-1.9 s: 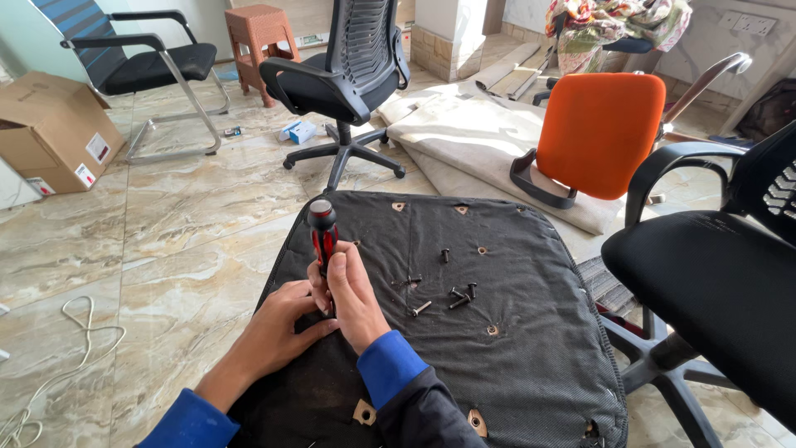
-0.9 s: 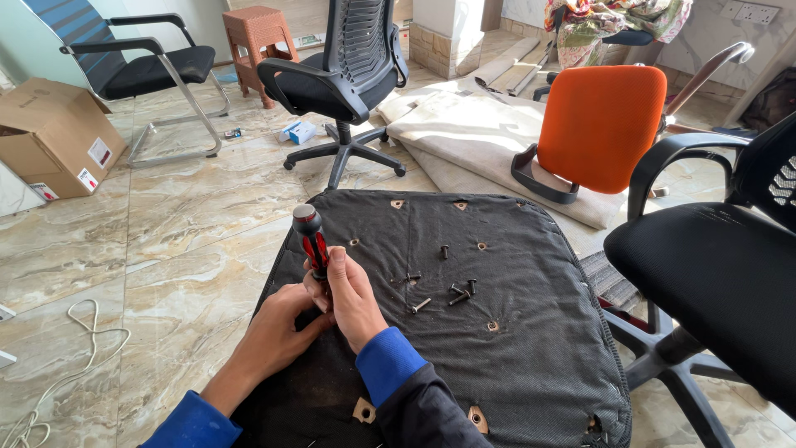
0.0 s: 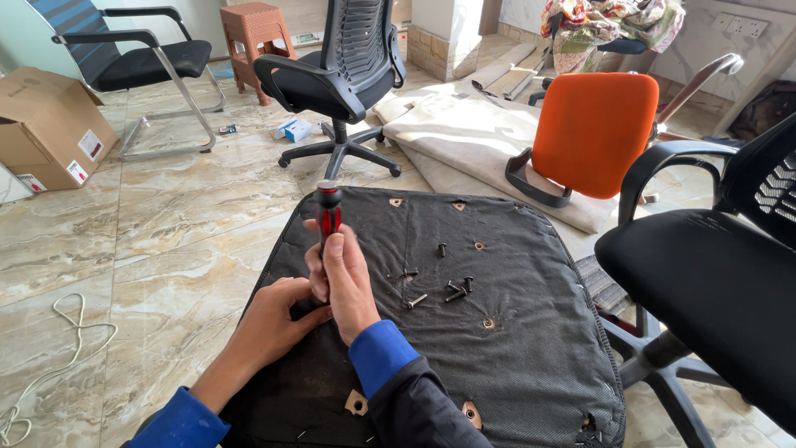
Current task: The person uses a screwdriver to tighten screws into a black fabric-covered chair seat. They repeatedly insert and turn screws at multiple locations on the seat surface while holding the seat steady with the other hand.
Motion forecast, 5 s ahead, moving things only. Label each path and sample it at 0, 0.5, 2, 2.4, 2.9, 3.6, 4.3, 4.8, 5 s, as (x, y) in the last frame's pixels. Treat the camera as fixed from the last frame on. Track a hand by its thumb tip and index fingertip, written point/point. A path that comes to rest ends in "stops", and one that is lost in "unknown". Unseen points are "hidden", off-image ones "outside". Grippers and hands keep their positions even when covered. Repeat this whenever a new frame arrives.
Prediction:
red and black screwdriver: (330, 224) (306, 233) (344, 229) (349, 222) (332, 233) (323, 233) (306, 242) (304, 236) (305, 234)
left hand: (331, 313)/(321, 297) (328, 315)/(317, 295) (340, 306)/(327, 294) (342, 307)/(327, 297) (335, 308)/(323, 298) (329, 318)/(318, 279) (308, 258)/(315, 237) (304, 260)/(286, 240) (289, 250)/(283, 257)
right hand: (338, 235)/(309, 227) (325, 234)/(294, 247) (339, 237)/(332, 248) (348, 233)/(331, 239) (341, 240)/(307, 239) (342, 234)/(306, 255) (340, 230)/(331, 236) (311, 248)/(305, 239) (318, 248)/(305, 243)

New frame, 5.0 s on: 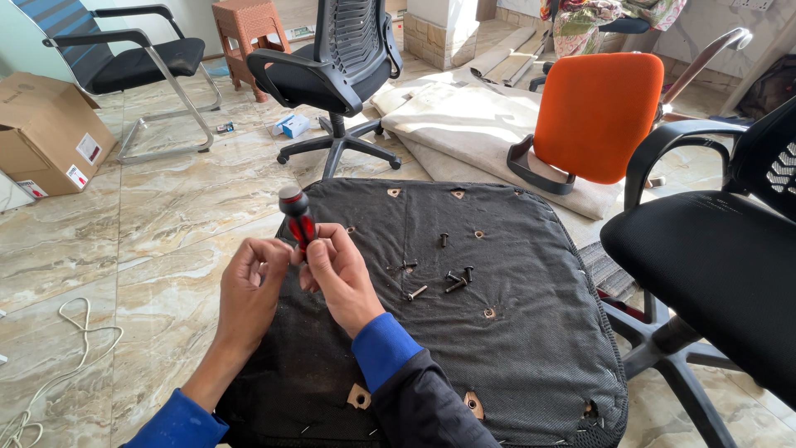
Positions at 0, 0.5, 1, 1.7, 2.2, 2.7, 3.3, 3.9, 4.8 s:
red and black screwdriver: (302, 231) (330, 220) (330, 225) (318, 234) (328, 234) (318, 236) (324, 237) stops
left hand: (287, 248)/(282, 256) (323, 315)/(322, 291) (329, 315)/(327, 298) (329, 307)/(323, 295) (325, 316)/(329, 294) (329, 306)/(324, 296) (329, 304)/(327, 294) (316, 292)/(321, 288) (316, 294)/(317, 286)
right hand: (316, 246)/(303, 241) (330, 235)/(321, 237) (350, 225)/(313, 247) (341, 235)/(310, 246) (354, 230)/(321, 248) (340, 241)/(316, 245) (350, 228)/(308, 252) (356, 222)/(311, 250) (316, 247)/(313, 244)

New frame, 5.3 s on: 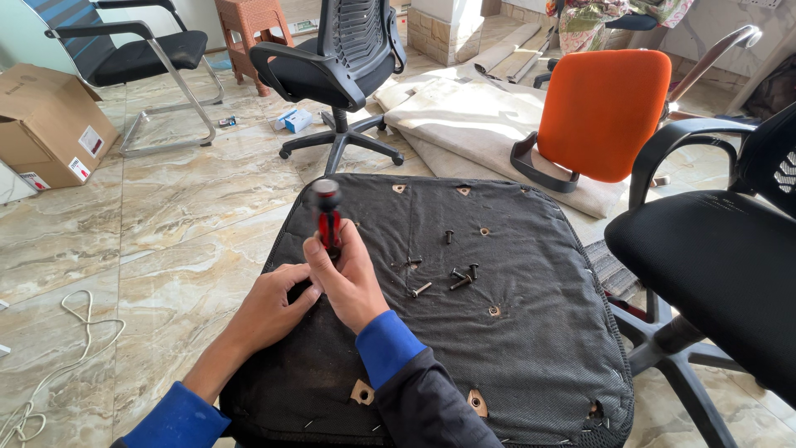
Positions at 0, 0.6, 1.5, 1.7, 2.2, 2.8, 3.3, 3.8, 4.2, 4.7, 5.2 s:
red and black screwdriver: (330, 228) (328, 228) (323, 226) (332, 225) (333, 224) (337, 219) (338, 219) (338, 219) (337, 219) (334, 222) (346, 218)
left hand: (319, 289)/(324, 268) (332, 316)/(329, 274) (345, 336)/(336, 274) stops
right hand: (311, 241)/(313, 238) (309, 243)/(308, 238) (313, 239)/(307, 238) (316, 243)/(307, 233) (320, 233)/(309, 231) (354, 225)/(317, 212) (352, 226)/(318, 217) (350, 227)/(316, 219) (347, 228)/(316, 215) (348, 229)/(313, 220) (361, 222)/(322, 217)

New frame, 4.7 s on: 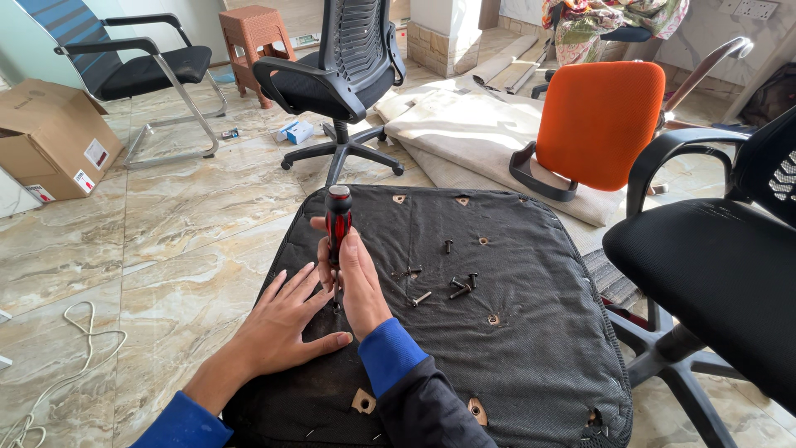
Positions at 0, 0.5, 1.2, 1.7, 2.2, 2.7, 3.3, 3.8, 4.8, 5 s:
red and black screwdriver: (338, 230) (350, 226) (356, 220) (340, 226) (328, 232) (329, 231) (335, 232) (335, 233) (338, 240) (334, 228)
left hand: (346, 343)/(334, 285) (348, 342)/(336, 287) (350, 344)/(339, 286) (351, 342)/(340, 284) (347, 329)/(351, 288) (337, 314)/(323, 296) (334, 307)/(331, 294) (321, 309)/(328, 288) (316, 308)/(326, 276) (315, 308)/(329, 279)
right hand: (352, 237)/(318, 227) (365, 230)/(327, 225) (357, 229)/(334, 230) (345, 233)/(322, 232) (327, 243)/(317, 237) (325, 245)/(321, 236) (326, 241)/(328, 234) (328, 241)/(324, 233) (314, 249)/(318, 247) (344, 234)/(313, 232)

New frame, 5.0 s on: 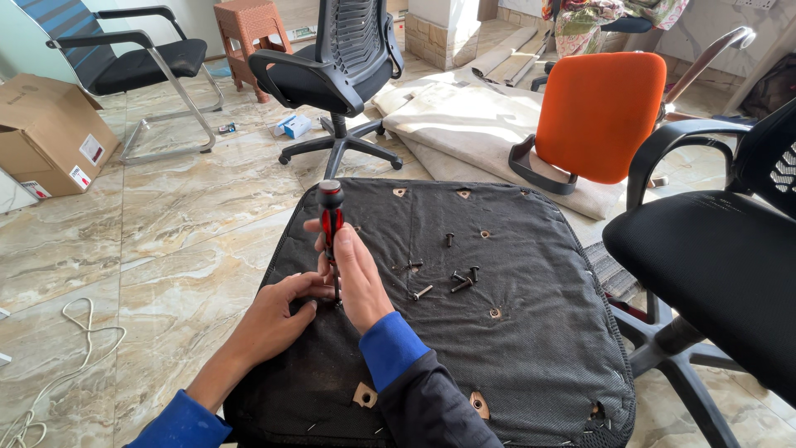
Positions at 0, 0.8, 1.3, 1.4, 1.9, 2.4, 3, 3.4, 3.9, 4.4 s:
red and black screwdriver: (332, 225) (332, 230) (343, 227) (337, 225) (333, 225) (325, 228) (328, 236) (330, 242) (328, 248) (327, 249)
left hand: (314, 306)/(328, 277) (313, 309)/(324, 285) (315, 309)/(329, 286) (314, 308)/(326, 282) (315, 306)/(328, 282) (315, 307)/(323, 282) (317, 306)/(326, 288) (322, 315)/(326, 293) (330, 302)/(331, 291) (334, 301)/(327, 289)
right hand: (343, 232)/(311, 230) (319, 240)/(308, 234) (348, 232)/(320, 227) (345, 234)/(316, 232) (338, 231)/(313, 231) (327, 235)/(311, 233) (346, 230)/(310, 247) (352, 225)/(313, 246) stops

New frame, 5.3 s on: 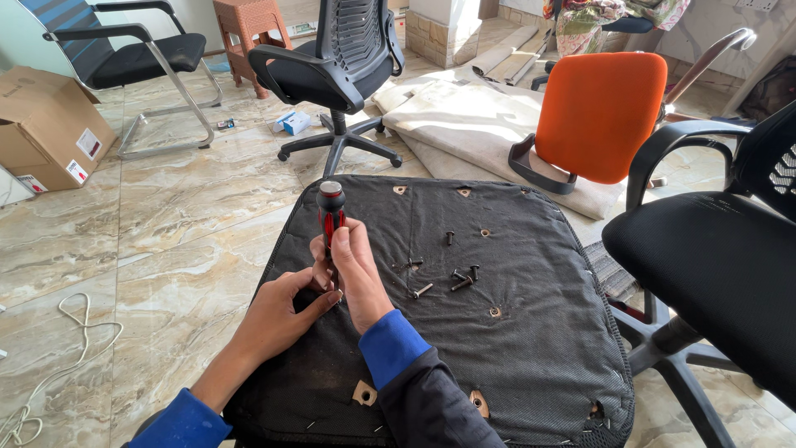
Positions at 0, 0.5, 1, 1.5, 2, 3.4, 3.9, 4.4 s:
red and black screwdriver: (333, 227) (336, 224) (327, 227) (332, 228) (319, 239) (340, 214) (348, 218) (329, 226)
left hand: (336, 296)/(329, 284) (322, 284)/(317, 268) (303, 263)/(300, 266) (311, 267)/(306, 249) (294, 260)/(299, 239) (331, 301)/(330, 288) (336, 308)/(329, 290) (337, 305)/(328, 287)
right hand: (349, 231)/(327, 232) (349, 225)/(331, 240) (347, 225)/(319, 240) (355, 221)/(314, 242) (345, 225)/(306, 263) (353, 224)/(327, 234) (338, 231)/(324, 235) (330, 236)/(327, 226)

